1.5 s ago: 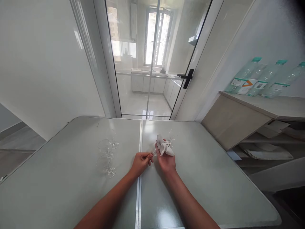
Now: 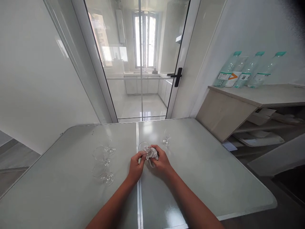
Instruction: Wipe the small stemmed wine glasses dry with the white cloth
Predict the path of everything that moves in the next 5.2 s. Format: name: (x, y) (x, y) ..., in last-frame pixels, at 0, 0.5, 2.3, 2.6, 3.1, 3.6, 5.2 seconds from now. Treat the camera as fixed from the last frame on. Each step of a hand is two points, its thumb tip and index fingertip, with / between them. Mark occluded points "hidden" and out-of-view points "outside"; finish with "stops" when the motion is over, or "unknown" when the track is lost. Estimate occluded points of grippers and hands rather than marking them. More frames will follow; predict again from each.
white cloth: (153, 155) hidden hidden (154, 154) (147, 157) (146, 154) hidden
small stemmed wine glass: (144, 151) (142, 151) (134, 151) (133, 151) (134, 154) (134, 153) (139, 159)
left hand: (146, 154)/(147, 155) (143, 154)/(144, 145) (139, 152)/(127, 147) (140, 153)/(128, 147) (142, 156)/(130, 148) (141, 155)/(127, 148) (147, 162)/(136, 151)

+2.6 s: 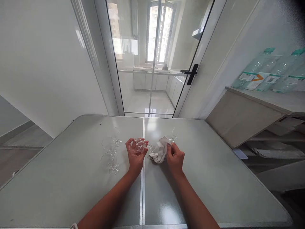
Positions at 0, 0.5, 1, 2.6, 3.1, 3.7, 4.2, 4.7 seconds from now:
white cloth: (160, 151) (153, 153) (152, 150) hidden (154, 159) (155, 174) (158, 173) hidden
small stemmed wine glass: (140, 146) (140, 148) (140, 148) (144, 154) (144, 150) (141, 147) (152, 154) hidden
left hand: (147, 149)/(135, 141) (149, 151)/(137, 142) (148, 151)/(134, 142) (153, 158)/(143, 145) (151, 153)/(141, 143) (148, 148)/(139, 140) (156, 157)/(152, 145) (157, 155)/(153, 145)
right hand: (168, 145)/(165, 148) (159, 146)/(156, 145) (154, 151)/(154, 143) unknown

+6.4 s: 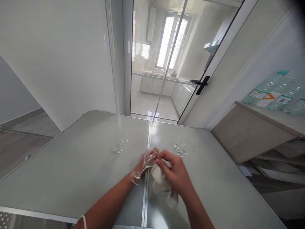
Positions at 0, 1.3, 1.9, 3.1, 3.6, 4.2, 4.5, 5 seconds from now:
white cloth: (163, 184) (175, 169) (176, 164) (183, 166) (181, 164) (178, 164) (173, 160) (186, 165)
small stemmed wine glass: (145, 165) (153, 151) (171, 167) (175, 170) (173, 168) (170, 160) (171, 158) (167, 155)
left hand: (155, 147)/(156, 158) (160, 152)/(159, 154) (166, 172)/(169, 161) (171, 175)/(173, 169) (172, 174)/(173, 173) (168, 164)/(169, 169) (167, 162)/(166, 171) (166, 167)/(165, 172)
right hand: (156, 160)/(157, 164) (186, 170)/(184, 167) (181, 168)/(175, 173) (184, 175)/(185, 183) (184, 169)/(180, 177) (195, 161)/(178, 154) (184, 155)/(172, 151) (167, 158)/(164, 161)

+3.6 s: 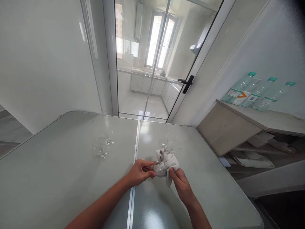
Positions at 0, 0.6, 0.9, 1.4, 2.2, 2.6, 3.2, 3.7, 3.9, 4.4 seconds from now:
white cloth: (168, 163) (164, 164) (160, 160) (172, 164) (149, 165) (144, 167) (147, 176) (151, 176) (144, 169) (151, 172)
small stemmed wine glass: (160, 169) (157, 161) (157, 158) (154, 156) (148, 151) (146, 151) (141, 153) stops
left hand: (158, 175)/(160, 173) (154, 165)/(156, 170) (154, 163)/(153, 172) (153, 168)/(152, 174) (149, 159)/(147, 169) (147, 161)/(143, 169) (144, 152)/(144, 148) (141, 152)/(145, 149) (144, 154)/(143, 147) (140, 154)/(144, 146)
right hand: (170, 169)/(167, 177) (180, 159)/(164, 154) (171, 154)/(159, 150) (153, 159)/(150, 161) (156, 153)/(148, 151) (146, 156)/(145, 154) (140, 161)/(140, 165) (144, 162)/(145, 170) (144, 160)/(145, 164) (147, 157)/(145, 160)

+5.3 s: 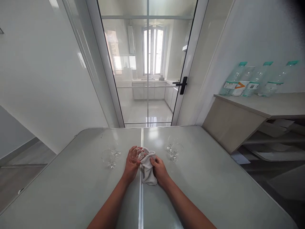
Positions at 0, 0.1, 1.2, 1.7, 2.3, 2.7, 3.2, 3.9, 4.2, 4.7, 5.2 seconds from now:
white cloth: (149, 169) (148, 168) (153, 173) (151, 181) (171, 192) (186, 193) (186, 190) (187, 166) (186, 165) (198, 185) (194, 198)
small stemmed wine glass: (139, 155) (138, 155) (137, 155) (147, 164) (170, 171) (184, 164) (185, 164) (183, 146) (182, 146) (180, 147) (180, 147)
left hand: (139, 161)/(136, 148) (140, 162)/(136, 149) (136, 158)/(133, 147) (142, 168)/(143, 150) (141, 164)/(146, 154) (142, 162)/(147, 162) (142, 160)/(147, 162) (149, 164)/(151, 165) (154, 167)/(154, 169) (125, 170)/(123, 172) (115, 158)/(106, 157)
right hand: (151, 157)/(147, 156) (149, 159)/(146, 156) (155, 160)/(160, 169) (148, 169)/(147, 166) (166, 168)/(164, 170) (182, 168)/(181, 172) (181, 166)/(181, 171) (182, 150)/(181, 150) (181, 149)/(181, 149) (200, 163)/(197, 163) (200, 187)/(196, 185)

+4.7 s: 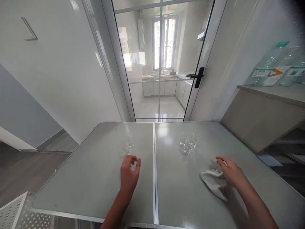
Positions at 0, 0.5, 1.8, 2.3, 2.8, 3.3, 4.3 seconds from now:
white cloth: (214, 182) (210, 194) (165, 159) (168, 148) (165, 154) (168, 156) (169, 156)
small stemmed wine glass: (125, 149) (122, 149) (154, 150) (161, 151) (163, 154) (167, 158) (167, 158)
left hand: (139, 160)/(137, 161) (129, 148)/(121, 147) (155, 154)/(155, 144) (155, 154)/(158, 145) (155, 157)/(162, 148) (165, 159)/(167, 162) (167, 162)/(168, 160)
right hand: (217, 160)/(214, 160) (217, 184)/(212, 182) (173, 146)/(172, 140) (173, 148)/(173, 150) (165, 157)/(164, 147) (175, 150)/(167, 147) (175, 147)/(168, 144)

